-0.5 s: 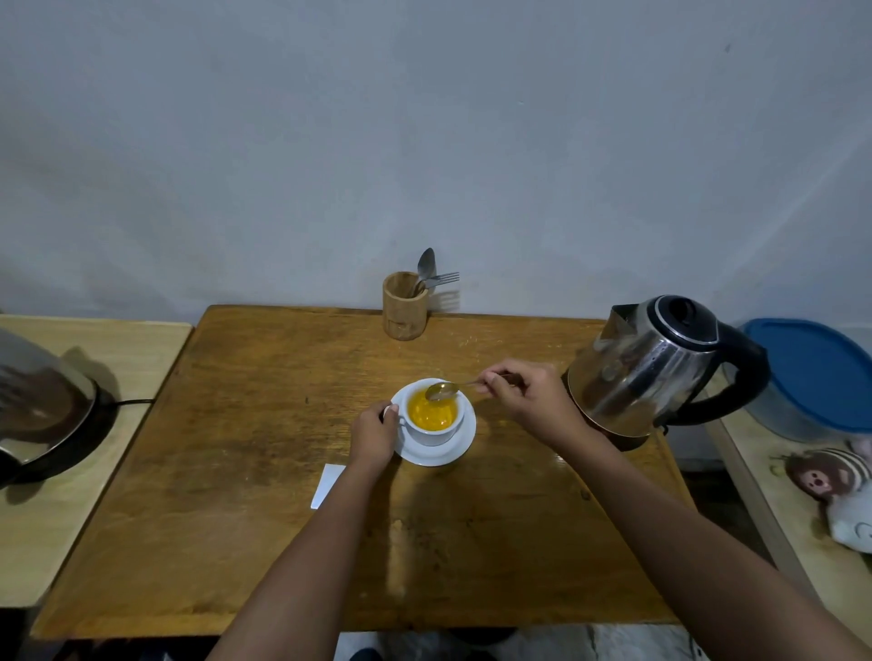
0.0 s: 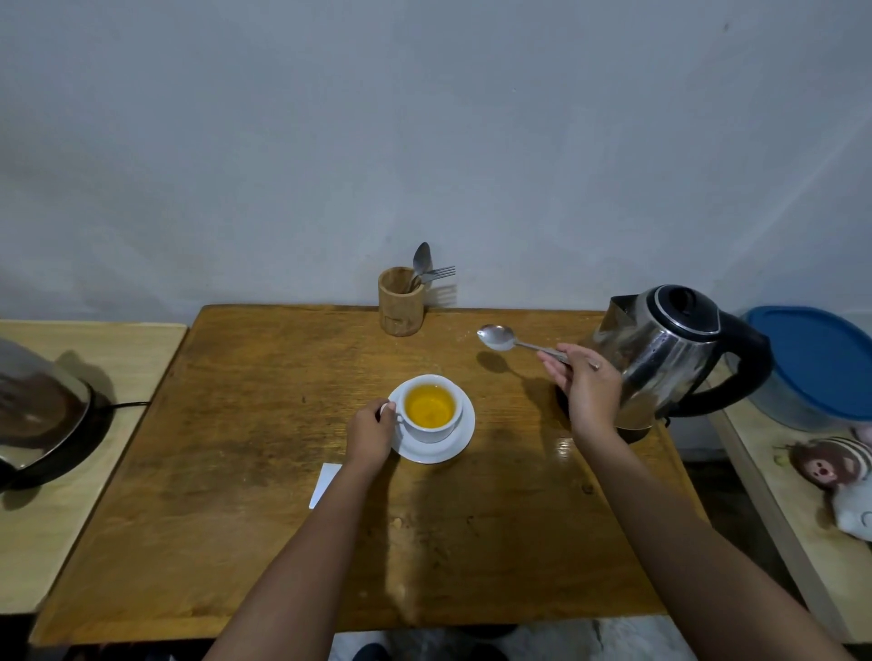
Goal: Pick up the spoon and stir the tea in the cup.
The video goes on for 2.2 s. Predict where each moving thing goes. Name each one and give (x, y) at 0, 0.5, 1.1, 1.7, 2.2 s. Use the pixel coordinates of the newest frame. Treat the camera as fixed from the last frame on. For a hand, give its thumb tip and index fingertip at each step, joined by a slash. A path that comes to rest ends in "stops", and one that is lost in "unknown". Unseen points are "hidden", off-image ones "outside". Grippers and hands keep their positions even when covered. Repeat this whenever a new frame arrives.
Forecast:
metal teaspoon: (533, 348) (520, 419) (517, 426) stops
left hand: (389, 402)/(396, 401) (391, 401)/(400, 401) (391, 401)/(401, 399) (390, 402)/(402, 403) (386, 426)/(391, 421)
right hand: (570, 350)/(556, 344) (522, 451)/(520, 420) (522, 481)/(523, 445) stops

